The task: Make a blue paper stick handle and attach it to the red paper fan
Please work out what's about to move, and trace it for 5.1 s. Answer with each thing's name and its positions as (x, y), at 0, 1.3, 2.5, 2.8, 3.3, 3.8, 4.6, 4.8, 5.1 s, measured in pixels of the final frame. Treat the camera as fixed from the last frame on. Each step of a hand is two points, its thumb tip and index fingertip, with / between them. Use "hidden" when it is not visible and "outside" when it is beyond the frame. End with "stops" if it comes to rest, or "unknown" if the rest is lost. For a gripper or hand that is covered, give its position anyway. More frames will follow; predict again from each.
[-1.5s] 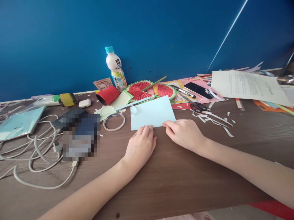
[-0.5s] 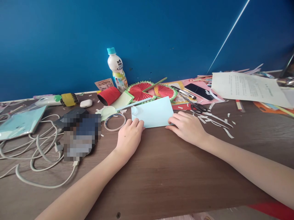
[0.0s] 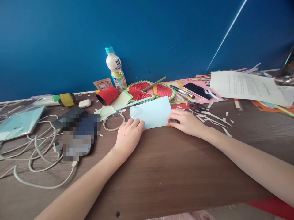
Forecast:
left hand: (142, 128)/(139, 129) (141, 126)/(142, 127) (142, 124)/(143, 127) (140, 126)/(145, 126) (155, 136)/(154, 125) (155, 137)/(154, 125) (142, 128)/(140, 130) (141, 127)/(139, 129) (140, 125)/(139, 128)
right hand: (167, 124)/(170, 124) (167, 121)/(172, 123) (166, 119)/(167, 123) (166, 120)/(167, 122) (166, 122)/(160, 123) (164, 129)/(157, 125) (175, 122)/(176, 127) (168, 123)/(173, 124) (169, 120)/(171, 123)

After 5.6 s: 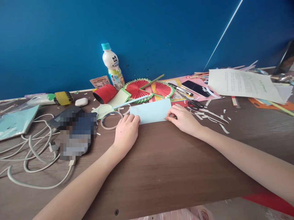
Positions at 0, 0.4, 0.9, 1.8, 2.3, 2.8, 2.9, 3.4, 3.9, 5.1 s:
left hand: (136, 122)/(137, 125) (139, 124)/(138, 125) (138, 122)/(137, 126) (139, 123)/(138, 126) (138, 122)/(138, 124) (140, 123)/(139, 126) (140, 122)/(139, 126) (137, 121)/(138, 124) (150, 130)/(151, 123) (133, 121)/(134, 115)
right hand: (166, 117)/(169, 119) (166, 117)/(170, 120) (165, 119)/(169, 123) (165, 120)/(169, 122) (165, 118)/(169, 121) (165, 120)/(168, 122) (166, 118)/(168, 122) (165, 118)/(169, 119) (167, 119)/(161, 120) (178, 118)/(173, 124)

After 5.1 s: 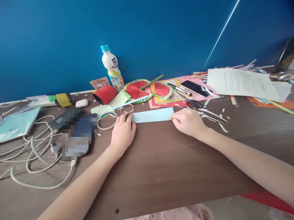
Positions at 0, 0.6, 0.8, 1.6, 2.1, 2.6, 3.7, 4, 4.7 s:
left hand: (133, 121)/(133, 115) (139, 124)/(139, 125) (140, 125)/(139, 126) (140, 126)/(139, 127) (139, 124)/(138, 127) (138, 123)/(138, 126) (148, 134)/(152, 125) stops
right hand: (177, 118)/(173, 123) (169, 121)/(167, 123) (166, 120)/(167, 122) (167, 118)/(168, 120) (166, 117)/(168, 120) (165, 117)/(169, 118) (161, 127)/(152, 123) (171, 121)/(164, 121) (176, 111)/(171, 110)

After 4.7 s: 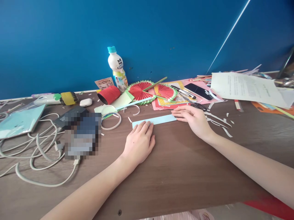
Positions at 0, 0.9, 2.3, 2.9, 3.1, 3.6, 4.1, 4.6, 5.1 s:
thin white tape roll: (111, 120) (111, 120) (111, 120) (109, 119) (110, 119) (144, 110) (146, 114) (148, 116) (146, 114)
left hand: (153, 135)/(154, 125) (153, 135)/(154, 124) (145, 128)/(145, 133) (123, 119)/(121, 118) (117, 120)/(118, 121) (142, 114)/(142, 108) (155, 123)/(155, 127) (156, 124)/(155, 127) (152, 122)/(156, 117)
right hand: (181, 113)/(175, 112) (177, 118)/(174, 116) (166, 123)/(169, 127) (156, 123)/(155, 126) (156, 123)/(155, 126) (156, 123)/(155, 124) (162, 114)/(159, 111) (157, 108)/(160, 109) (162, 102)/(164, 101)

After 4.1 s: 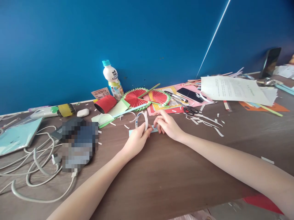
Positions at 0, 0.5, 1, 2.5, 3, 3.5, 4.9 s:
thin white tape roll: (142, 121) (143, 123) (141, 122) (135, 119) (132, 121) (136, 125) (110, 129)
black-handled scissors: (192, 111) (192, 111) (192, 111) (192, 109) (184, 101) hidden (167, 115)
left hand: (150, 129)/(151, 132) (152, 130)/(151, 133) (147, 129)/(152, 123) (139, 118)/(138, 108) (138, 116)/(135, 103) (145, 121)/(142, 105) (130, 126)/(129, 108)
right hand: (157, 120)/(154, 117) (151, 115)/(154, 116) (155, 109)/(157, 108) (193, 110)/(189, 105) (185, 103)/(181, 100) unknown

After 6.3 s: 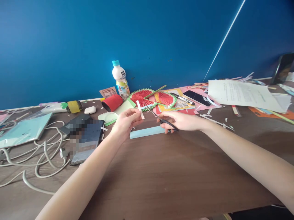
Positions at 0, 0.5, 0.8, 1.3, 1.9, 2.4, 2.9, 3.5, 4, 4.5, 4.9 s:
black-handled scissors: (162, 120) (158, 122) (157, 122) (155, 124) stops
short strip of white tape: (140, 109) (139, 105) (137, 104) (138, 102) (139, 103) (138, 103) (139, 105) (140, 105) (140, 104) (140, 103) (140, 101)
left hand: (143, 111)/(139, 113) (142, 108)/(138, 109) (144, 110)/(138, 107) (145, 112)/(138, 108) (147, 113)/(139, 107) (146, 113)/(139, 108) (146, 114)/(139, 109) (147, 115)/(140, 109) (146, 115)/(141, 109) (145, 113)/(140, 108) (143, 111)/(140, 106)
right hand: (161, 128)/(159, 123) (156, 129)/(154, 126) (155, 128)/(153, 125) (152, 131)/(151, 128) (152, 131)/(150, 128) (151, 133)/(154, 129) (151, 133)/(153, 127) (152, 133)/(153, 128) stops

